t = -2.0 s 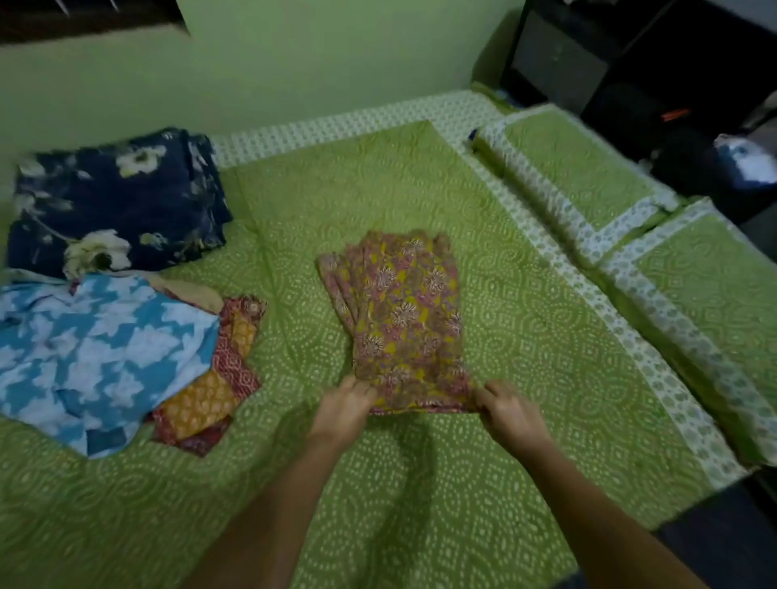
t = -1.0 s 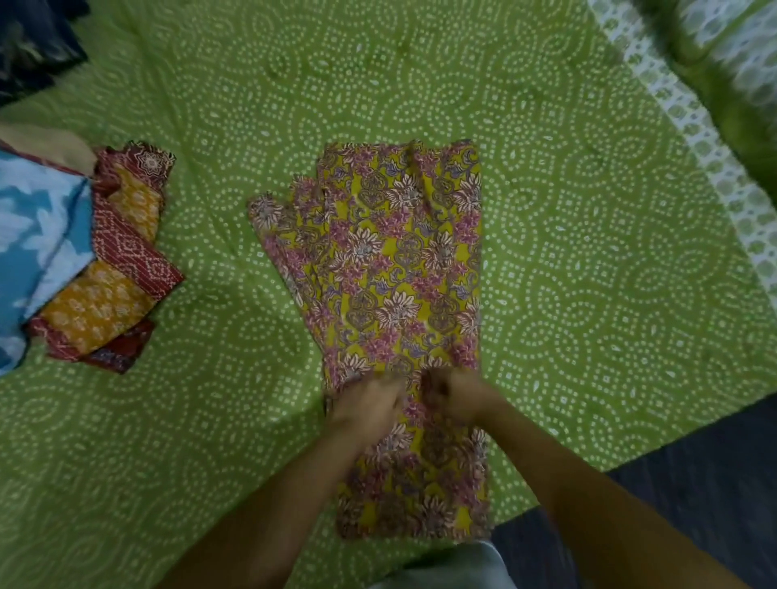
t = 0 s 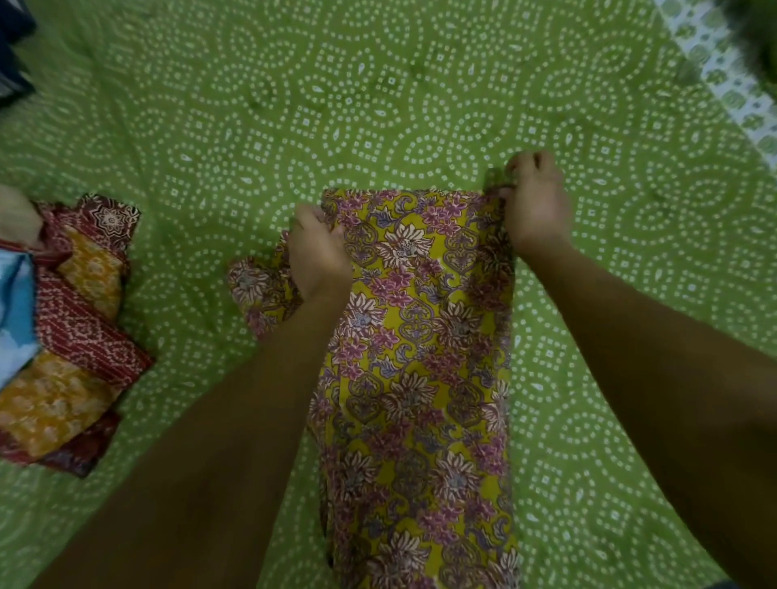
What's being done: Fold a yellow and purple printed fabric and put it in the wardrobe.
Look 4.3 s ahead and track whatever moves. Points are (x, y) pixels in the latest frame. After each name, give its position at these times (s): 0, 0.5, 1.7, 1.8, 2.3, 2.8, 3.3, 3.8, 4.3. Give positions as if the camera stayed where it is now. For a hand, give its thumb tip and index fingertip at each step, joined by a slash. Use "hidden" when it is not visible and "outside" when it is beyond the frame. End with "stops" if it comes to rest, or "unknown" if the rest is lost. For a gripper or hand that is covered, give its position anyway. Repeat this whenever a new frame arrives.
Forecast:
yellow and purple floral fabric: (413, 389) (414, 387) (409, 398) (410, 396) (403, 421) (356, 443) (377, 433) (387, 429) (378, 447)
left hand: (329, 220)/(317, 218) (380, 273)/(351, 234) (310, 328)/(296, 336) (290, 318)/(288, 320) (142, 423)/(119, 455) (70, 444)/(85, 493) (136, 480)/(127, 438) (213, 357)/(190, 343) (112, 458)/(90, 475)
right hand: (515, 182)/(518, 165) (493, 249)/(527, 217) (407, 415)/(409, 395) (395, 416)/(397, 395) (265, 485)/(278, 443) (246, 440)/(229, 420) (246, 502)/(227, 473) (265, 414)/(269, 387) (282, 457)/(270, 422)

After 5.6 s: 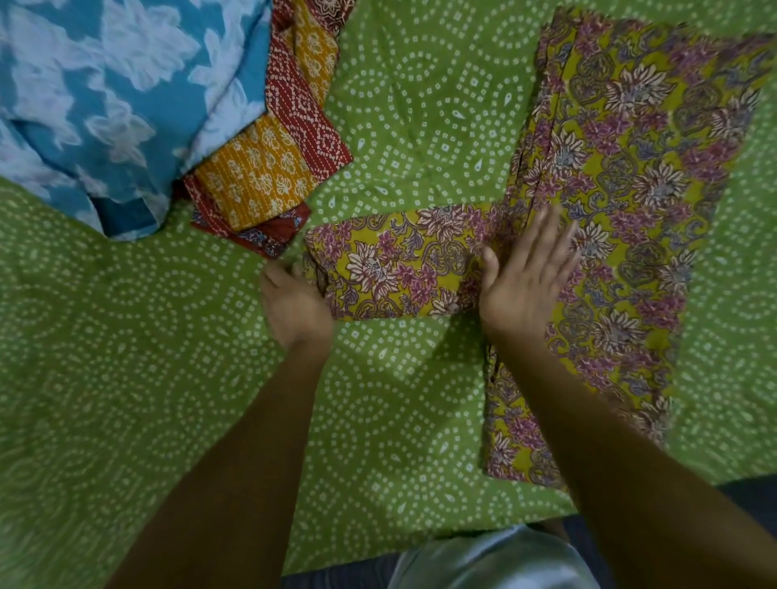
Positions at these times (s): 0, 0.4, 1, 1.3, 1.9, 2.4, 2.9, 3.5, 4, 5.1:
yellow and purple floral fabric: (595, 249) (597, 249) (619, 265) (606, 259) (592, 255) (627, 187) (615, 229) (613, 226) (595, 221) (603, 218)
left hand: (295, 265)/(282, 267) (342, 261)/(323, 263) (557, 288)/(543, 249) (567, 309)/(539, 249) (494, 371)/(530, 355) (556, 223)/(528, 232) (548, 309)/(521, 323) (521, 266)/(559, 241) (521, 275)/(544, 250) (554, 175)/(524, 148)
right hand: (490, 248)/(538, 219) (409, 258)/(445, 221) (641, 309)/(651, 314) (650, 321)/(643, 324) (649, 411)/(613, 386) (677, 259)/(634, 271) (656, 326)/(658, 340) (680, 308)/(695, 263) (654, 299)/(612, 273) (705, 170)/(736, 163)

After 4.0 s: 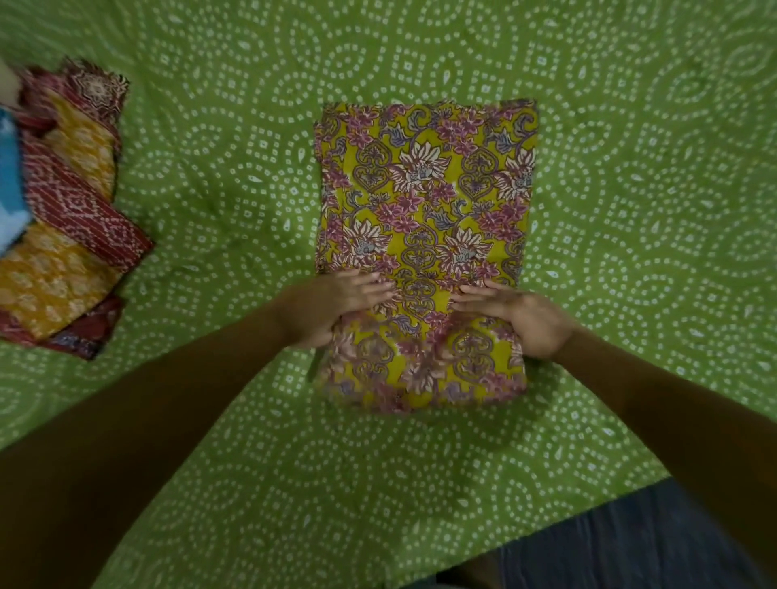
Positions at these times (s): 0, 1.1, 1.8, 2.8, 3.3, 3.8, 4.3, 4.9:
left hand: (354, 325)/(378, 293) (351, 224)/(317, 202) (390, 257)/(362, 211) outside unknown
right hand: (502, 322)/(454, 303) (500, 193)/(534, 179) (470, 250)/(508, 212) unknown

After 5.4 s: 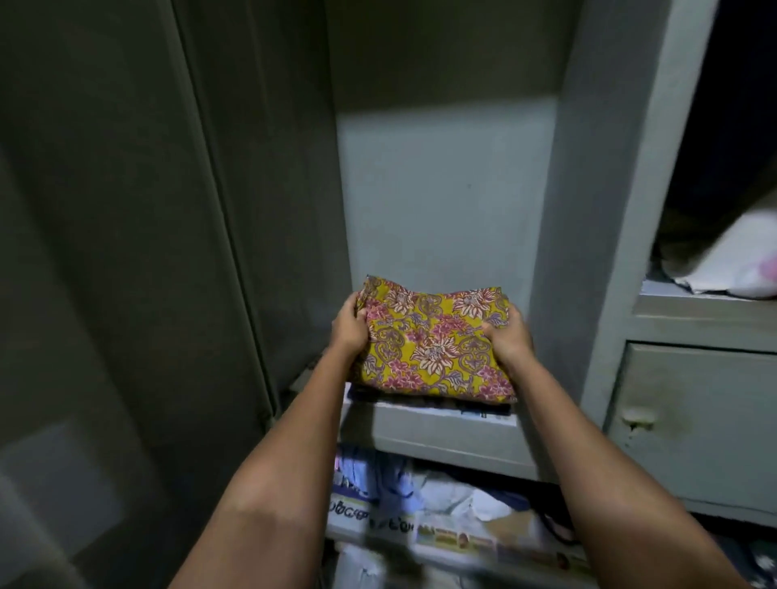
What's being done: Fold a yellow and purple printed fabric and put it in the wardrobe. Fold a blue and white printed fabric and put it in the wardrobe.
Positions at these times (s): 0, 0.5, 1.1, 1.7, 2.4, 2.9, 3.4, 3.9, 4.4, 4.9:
yellow and purple floral fabric: (433, 342) (423, 356) (425, 377) (425, 377) (425, 377) hidden hidden hidden hidden hidden
left hand: (361, 310)/(357, 291) (433, 345)/(423, 329) (384, 293)/(366, 299) (462, 396)/(447, 378) unknown
right hand: (484, 323)/(504, 304) (440, 346)/(450, 332) (474, 320)/(496, 322) (635, 441)/(627, 425) unknown

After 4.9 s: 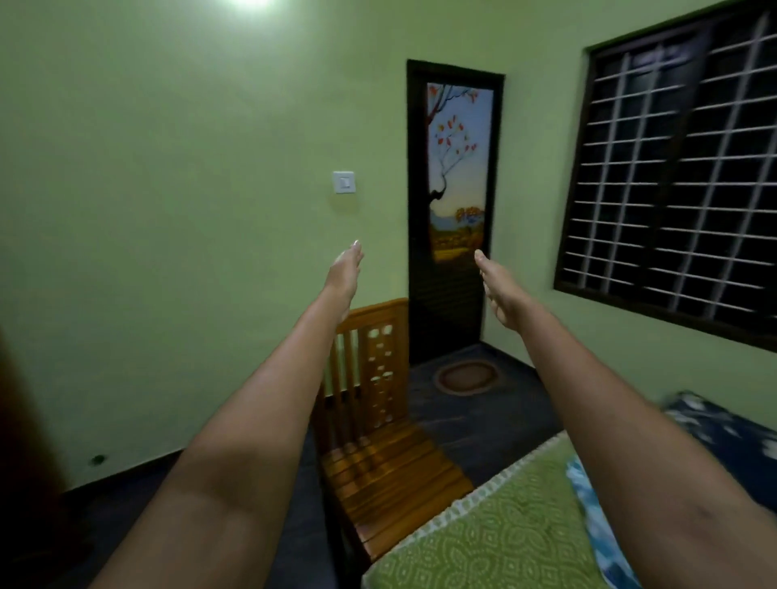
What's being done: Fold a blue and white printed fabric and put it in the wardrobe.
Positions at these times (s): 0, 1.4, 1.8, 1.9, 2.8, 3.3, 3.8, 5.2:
blue and white floral fabric: (597, 528) (597, 528) (597, 528) (597, 528) (641, 482) (568, 429) (525, 409) (632, 431)
left hand: (364, 245)/(366, 246) (637, 361)/(636, 362) (598, 531)/(602, 535) (597, 559)/(602, 561) (597, 473)/(601, 475) (616, 334)/(612, 334) (529, 300)/(534, 296) (628, 314)/(637, 319)
right hand: (483, 253)/(485, 258) (741, 455)/(748, 471) (681, 580)/(679, 571) outside/(654, 574) (664, 510)/(669, 515) (626, 324)/(642, 335) (615, 368)/(614, 380) outside/(758, 428)

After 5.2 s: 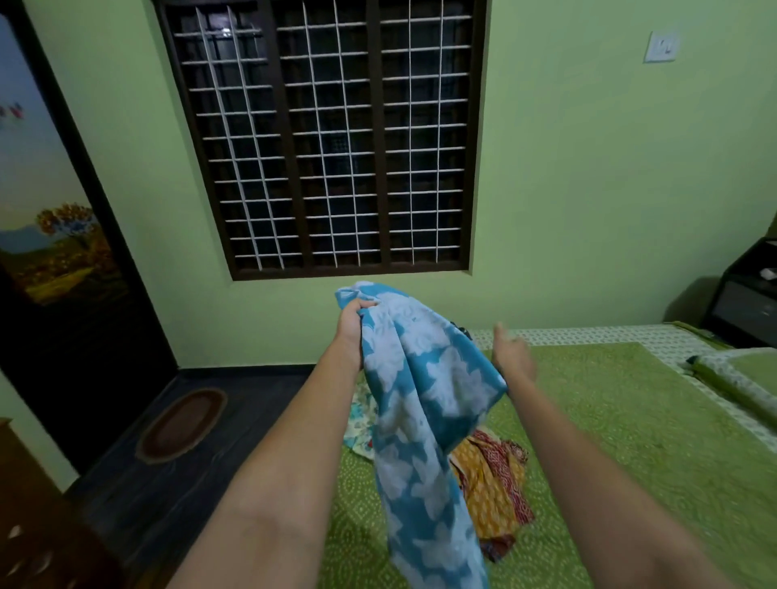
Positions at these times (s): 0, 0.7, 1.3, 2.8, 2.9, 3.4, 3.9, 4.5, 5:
blue and white floral fabric: (419, 419) (400, 445) (434, 475) (370, 384) (382, 388) (434, 384) (420, 436) (421, 399) (423, 319)
left hand: (375, 309)/(385, 312) (343, 381)/(344, 397) (325, 380)/(337, 398) (334, 231)/(337, 256) (330, 239)/(333, 262) (297, 255)/(296, 276) (323, 323)/(317, 333) (303, 272)/(300, 277) (226, 171)/(238, 179)
right hand: (496, 329)/(488, 361) (458, 311)/(448, 327) (528, 336)/(523, 349) (435, 403)/(433, 427) (454, 387)/(448, 402) (534, 263)/(534, 271) (533, 315)/(531, 328) (548, 261)/(554, 271) (651, 174)/(635, 167)

